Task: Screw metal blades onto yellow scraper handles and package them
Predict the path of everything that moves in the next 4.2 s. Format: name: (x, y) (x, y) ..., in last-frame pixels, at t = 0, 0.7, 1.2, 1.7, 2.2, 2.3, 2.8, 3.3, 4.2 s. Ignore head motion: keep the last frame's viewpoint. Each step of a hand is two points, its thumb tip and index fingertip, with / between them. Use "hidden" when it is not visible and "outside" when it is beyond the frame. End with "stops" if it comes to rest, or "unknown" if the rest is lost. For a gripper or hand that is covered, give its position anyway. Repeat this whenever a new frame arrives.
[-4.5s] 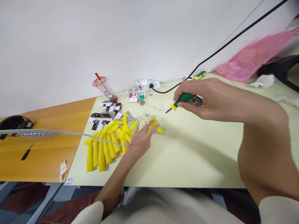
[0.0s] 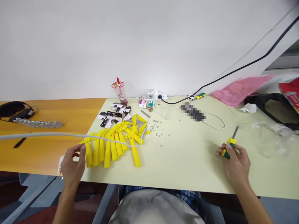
green and yellow screwdriver: (231, 144) (229, 144) (207, 140) (188, 137) (168, 132) (168, 132) (168, 133) (171, 133) (172, 131)
yellow scraper handle: (134, 149) (127, 138) (149, 106) (147, 128) (143, 127) (144, 127) stops
left hand: (85, 147)/(83, 146) (126, 130)/(122, 123) (145, 99)/(145, 96) (147, 120)/(145, 118) (144, 121)/(143, 119) (144, 121)/(143, 120) (145, 121)/(144, 120) stops

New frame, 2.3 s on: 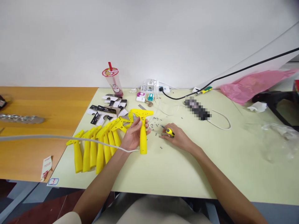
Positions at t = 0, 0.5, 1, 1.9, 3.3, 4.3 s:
green and yellow screwdriver: (169, 132) (169, 133) (172, 133) (174, 132) (138, 110) (160, 86)
yellow scraper handle: (143, 131) (143, 131) (144, 131) (145, 131) (119, 120) (135, 123)
left hand: (143, 122)/(141, 120) (144, 122)/(142, 120) (145, 122)/(142, 119) (147, 123)/(144, 120) (113, 111)/(111, 109) (138, 109)/(134, 112)
right hand: (161, 136)/(164, 135) (163, 133)/(164, 134) (165, 137)/(168, 138) (170, 131)/(170, 133) (136, 118)/(139, 114) (142, 95)/(155, 93)

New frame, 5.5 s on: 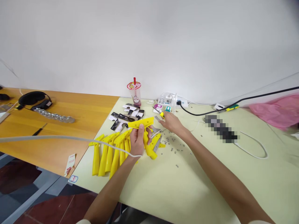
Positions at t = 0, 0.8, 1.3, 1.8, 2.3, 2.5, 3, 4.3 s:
green and yellow screwdriver: (162, 114) (168, 105) (262, 85) (250, 91) (236, 94) (233, 94) (222, 97) (223, 99)
yellow scraper handle: (145, 136) (151, 138) (179, 132) (180, 124) (171, 121) (171, 121) (170, 124) (172, 125)
yellow plastic clamp plate: (141, 123) (148, 123) (194, 111) (201, 106) (190, 102) (192, 103) (191, 108) (193, 110)
flat metal blade: hidden (155, 107) (206, 89) (199, 93) (190, 94) (190, 96) (189, 100) (192, 106)
left hand: (144, 124)/(149, 127) (151, 124)/(154, 128) (204, 115)/(194, 122) (211, 110)/(197, 116) (203, 104)/(190, 111) (204, 106)/(190, 113) (202, 111)/(189, 118) (204, 115)/(194, 116)
right hand: (160, 120)/(161, 118) (161, 113)/(165, 112) (216, 96)/(244, 99) (212, 102)/(236, 104) (201, 101)/(224, 106) (199, 103)/(223, 105) (195, 107)/(212, 108) (196, 110)/(214, 110)

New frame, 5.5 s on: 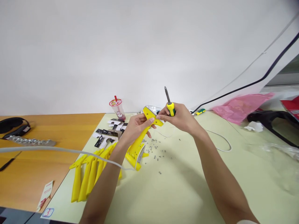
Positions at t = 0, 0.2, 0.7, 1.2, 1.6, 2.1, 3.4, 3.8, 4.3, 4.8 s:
green and yellow screwdriver: (171, 108) (161, 113) (146, 123) (174, 149) (174, 151) (159, 145) (169, 137) (165, 144) (165, 143) (156, 139)
yellow scraper handle: (142, 134) (139, 141) (130, 149) (132, 152) (140, 160) (140, 162) (140, 159) (136, 154) (136, 155) (140, 161)
yellow plastic clamp plate: (153, 117) (147, 124) (134, 133) (132, 135) (144, 142) (145, 145) (143, 142) (135, 138) (136, 138) (147, 144)
flat metal blade: (155, 114) (149, 121) (135, 131) (132, 132) (145, 139) (146, 141) (144, 138) (136, 135) (137, 135) (147, 141)
left hand: (157, 120)/(156, 119) (151, 125)/(151, 125) (137, 136)/(137, 135) (133, 136)/(134, 137) (146, 143)/(145, 145) (150, 148)/(150, 148) (145, 143)/(144, 146) (138, 139)/(137, 141) (139, 139)/(138, 141) (149, 147)/(150, 146)
right hand: (154, 116)/(169, 116) (149, 123)/(162, 121) (139, 131)/(148, 130) (166, 156)/(172, 152) (167, 155)/(171, 155) (150, 148)/(154, 149) (160, 146)/(166, 143) (162, 153)/(164, 150) (160, 150)/(166, 149) (146, 143)/(151, 145)

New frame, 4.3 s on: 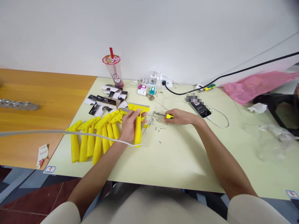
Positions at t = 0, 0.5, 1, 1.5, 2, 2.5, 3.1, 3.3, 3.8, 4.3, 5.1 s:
green and yellow screwdriver: (169, 116) (164, 111) (159, 114) (161, 112) (163, 112) (175, 101) (199, 91) (200, 91) (199, 91) (205, 92) (159, 134)
yellow scraper handle: (138, 126) (143, 132) (143, 136) (143, 136) (143, 133) (152, 117) (169, 105) (170, 104) (167, 103) (155, 90) (142, 92)
yellow plastic clamp plate: (138, 108) (151, 115) (154, 120) (156, 122) (154, 119) (165, 107) (184, 97) (185, 96) (182, 96) (171, 77) (152, 63)
flat metal blade: (139, 105) (152, 112) (153, 113) (155, 115) (157, 116) (168, 104) (188, 95) (189, 94) (187, 94) (174, 75) (154, 56)
left hand: (142, 109)/(140, 112) (154, 118)/(154, 118) (160, 124)/(159, 124) (160, 126)/(158, 126) (159, 122)/(149, 117) (159, 117)/(157, 96) (164, 108)/(191, 100) (164, 107)/(184, 105) (157, 105)/(182, 104) (164, 91)/(168, 81) (149, 74)/(143, 56)
right hand: (163, 123)/(168, 122) (152, 114)/(157, 116) (150, 117)/(153, 118) (149, 118)/(155, 116) (153, 117)/(156, 119) (163, 105)/(165, 108) (185, 94)/(184, 97) (187, 92)/(185, 95) (183, 95)/(184, 95) (188, 91)/(188, 101) (162, 143)/(162, 140)

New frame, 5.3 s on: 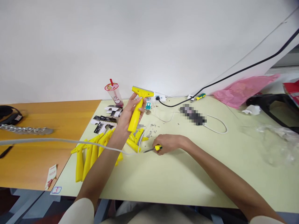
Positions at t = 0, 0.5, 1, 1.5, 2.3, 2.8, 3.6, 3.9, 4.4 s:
green and yellow screwdriver: (157, 147) (174, 123) (165, 120) (164, 122) (164, 121) (165, 122) (168, 113) (171, 113) (153, 110)
yellow scraper handle: (137, 111) (142, 132) (146, 142) (146, 143) (146, 144) (146, 145) (144, 142) (141, 141) (141, 141)
yellow plastic clamp plate: (143, 93) (154, 115) (159, 127) (159, 127) (160, 129) (160, 129) (157, 125) (152, 125) (152, 125)
flat metal blade: (143, 89) (155, 112) hidden hidden hidden hidden (159, 122) (153, 123) (152, 122)
left hand: (142, 98)/(137, 88) (150, 120)/(147, 113) (154, 134)/(152, 126) (155, 135)/(153, 127) (156, 137)/(154, 128) (156, 136)/(153, 129) (153, 131)/(149, 125) (147, 131)/(144, 125) (147, 131)/(144, 126)
right hand: (160, 154)/(160, 154) (165, 131)/(166, 130) (156, 124)/(158, 124) (156, 127)/(157, 127) (155, 130)/(159, 128) (154, 130)/(159, 127) (159, 116)/(160, 114) (169, 116)/(165, 105) (149, 114)/(149, 105)

